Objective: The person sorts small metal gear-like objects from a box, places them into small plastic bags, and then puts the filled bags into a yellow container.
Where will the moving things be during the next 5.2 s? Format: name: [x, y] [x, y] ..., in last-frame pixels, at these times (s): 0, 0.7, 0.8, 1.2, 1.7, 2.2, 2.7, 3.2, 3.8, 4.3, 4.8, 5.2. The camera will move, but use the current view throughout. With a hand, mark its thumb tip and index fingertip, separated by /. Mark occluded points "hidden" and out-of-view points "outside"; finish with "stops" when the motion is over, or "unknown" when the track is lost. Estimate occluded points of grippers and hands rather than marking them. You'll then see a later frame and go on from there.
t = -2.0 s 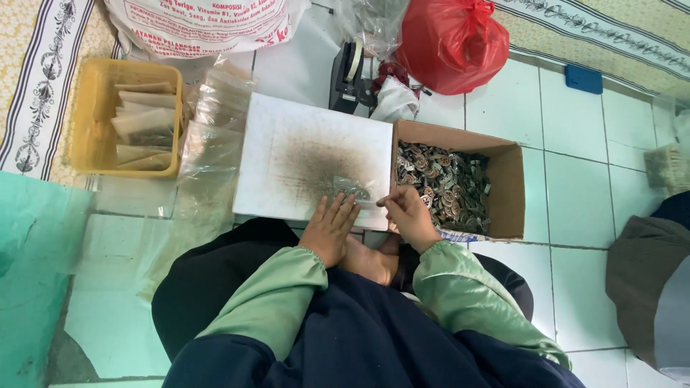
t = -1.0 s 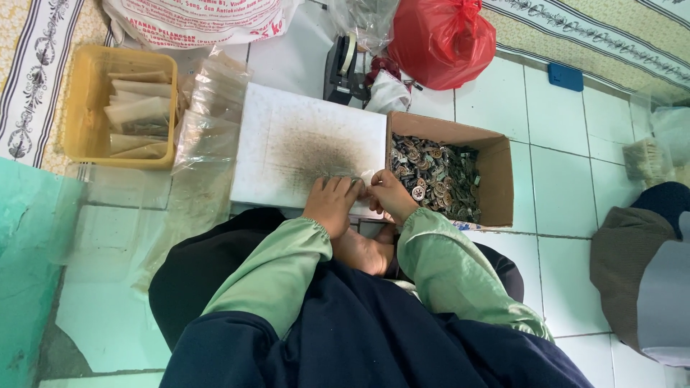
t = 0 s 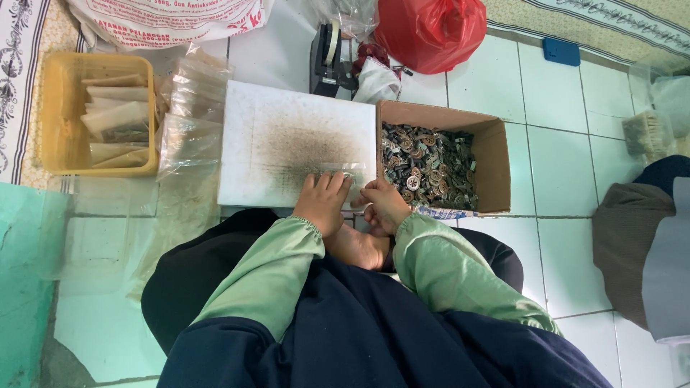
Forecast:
small clear plastic bag of metal parts: [343, 179] [338, 180] [339, 179] [335, 177] [333, 175] [330, 173] [335, 179] [339, 178] [330, 263] [343, 284] [340, 288] [334, 271]
left hand: [337, 211]/[348, 180] [339, 210]/[349, 179] [338, 210]/[350, 179] [335, 204]/[349, 186] [328, 204]/[345, 178] [330, 211]/[339, 174] [334, 196]/[334, 183] [338, 193]/[337, 188] [320, 293]/[316, 277] [346, 318]/[354, 299] [342, 318]/[350, 304] [313, 312]/[320, 296]
right hand: [364, 190]/[366, 190] [347, 222]/[350, 188] [347, 223]/[349, 190] [348, 212]/[357, 175] [347, 213]/[357, 172] [344, 222]/[349, 179] [353, 203]/[357, 185] [354, 192]/[354, 188] [349, 276]/[336, 274] [367, 308]/[360, 304] [366, 313]/[359, 306] [337, 290]/[333, 286]

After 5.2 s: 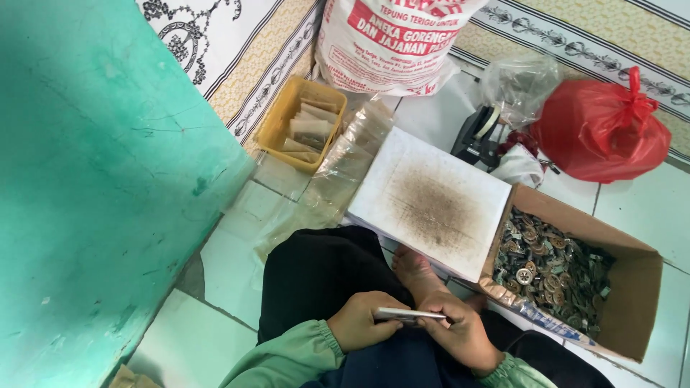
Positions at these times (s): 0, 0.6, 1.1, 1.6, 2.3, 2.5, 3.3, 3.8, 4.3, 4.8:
small clear plastic bag of metal parts: [409, 315] [418, 175] [344, 133] [277, 95] [276, 113] [276, 114] [294, 121] stops
left hand: [395, 327]/[409, 316] [403, 175]/[388, 157] [328, 129]/[309, 125] [238, 105]/[233, 112] [233, 113]/[242, 107] [235, 112]/[244, 105] [286, 114]/[284, 110] [428, 244]/[428, 214] [441, 273]/[443, 275] [488, 295]/[495, 274]
right hand: [421, 322]/[420, 316] [440, 179]/[438, 174] [357, 126]/[360, 123] [285, 101]/[286, 94] [286, 115]/[285, 106] [286, 118]/[286, 112] [301, 140]/[299, 133] [405, 239]/[408, 228] [485, 287]/[490, 278] [492, 299]/[497, 291]

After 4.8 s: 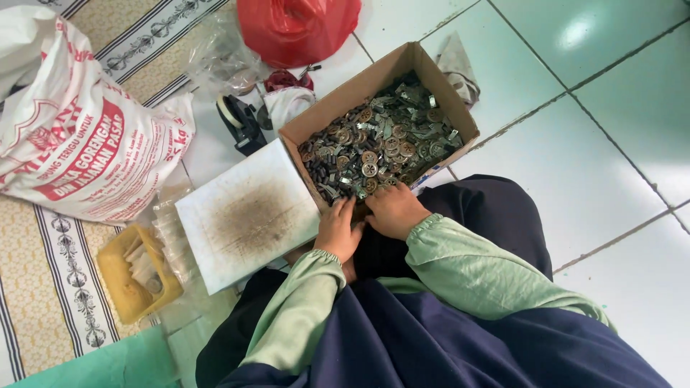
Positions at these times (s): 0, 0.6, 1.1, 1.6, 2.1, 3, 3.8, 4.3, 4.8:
left hand: [362, 223]/[355, 198] [353, 245]/[351, 221] [351, 245]/[347, 223] [348, 246]/[346, 224] [349, 240]/[346, 230] [343, 240]/[340, 231] [343, 241]/[342, 220] [341, 242]/[342, 221] [344, 248]/[343, 225]
right hand: [370, 218]/[373, 203] [365, 237]/[371, 218] [360, 229]/[367, 221] [357, 230]/[365, 222] [354, 220]/[364, 225] [349, 200]/[347, 198] [339, 192]/[336, 195] [351, 224]/[343, 216] [352, 225]/[349, 218]

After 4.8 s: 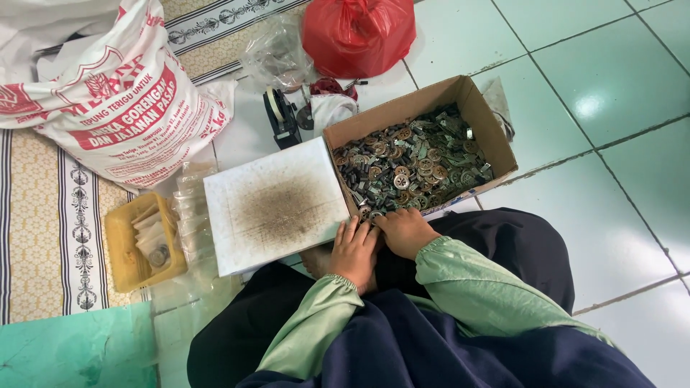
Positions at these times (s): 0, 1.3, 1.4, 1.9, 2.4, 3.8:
left hand: [373, 251]/[376, 229] [379, 247]/[377, 228] [386, 238]/[383, 224] [409, 215]/[405, 205] [407, 225]/[415, 217] [407, 221]/[398, 220]
right hand: [387, 229]/[383, 223] [388, 233]/[382, 223] [389, 224]/[385, 222] [460, 164]/[456, 154] [458, 170]/[453, 167] [449, 190]/[449, 196]

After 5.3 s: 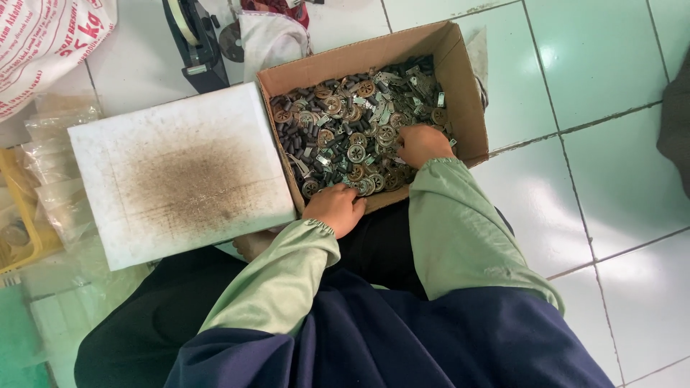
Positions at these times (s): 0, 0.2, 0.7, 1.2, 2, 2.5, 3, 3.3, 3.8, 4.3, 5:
small flat metal piece: hidden hidden [342, 174] [237, 181] [238, 172] [248, 182] stops
small flat metal piece: hidden hidden hidden hidden hidden hidden hidden hidden hidden [365, 193] [243, 187]
left hand: [365, 199]/[356, 193] [362, 199]/[354, 190] [342, 177]/[345, 169] [233, 192]/[227, 175] [259, 198]/[249, 174] [380, 206]/[374, 189] [382, 194]/[381, 183] [384, 202]/[383, 189] [380, 191]/[384, 182] [356, 198]/[360, 184] [247, 191]/[244, 182]
right hand: [402, 149]/[402, 143] [401, 152]/[401, 148] [356, 174]/[351, 164] [265, 171]/[255, 166] [304, 188]/[293, 182] [411, 155]/[401, 152] [417, 161]/[405, 156] [409, 157]/[399, 151] [407, 162]/[405, 164] [377, 183]/[377, 177] [272, 179]/[264, 169]

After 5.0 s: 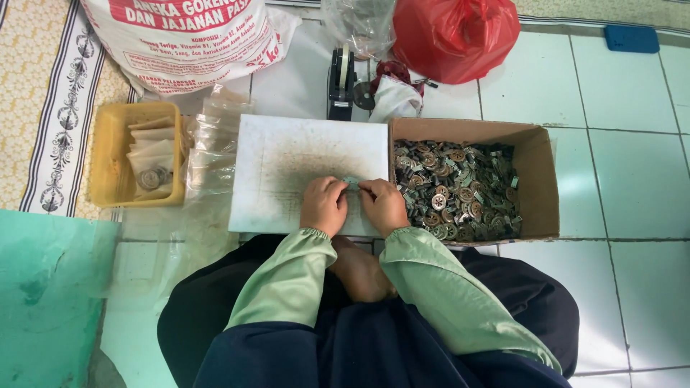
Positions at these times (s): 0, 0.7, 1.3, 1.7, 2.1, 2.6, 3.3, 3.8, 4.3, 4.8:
small flat metal piece: hidden hidden hidden hidden hidden hidden hidden [470, 200] [453, 222] [416, 234]
left hand: [343, 196]/[345, 188] [351, 206]/[353, 194] [446, 228]/[448, 219] [440, 233]/[433, 219] [443, 236]/[433, 223] [443, 230]/[442, 217] [436, 223]/[435, 214] [444, 227]/[443, 212] [438, 234]/[437, 227] [405, 241]/[411, 232]
right hand: [365, 192]/[361, 183] [362, 201]/[358, 190] [507, 204]/[503, 191] [498, 204]/[493, 192] [472, 214]/[465, 201] [506, 202]/[495, 196] [484, 204]/[479, 203] [479, 205]/[474, 199] [469, 220]/[468, 222] [428, 237]/[429, 231]

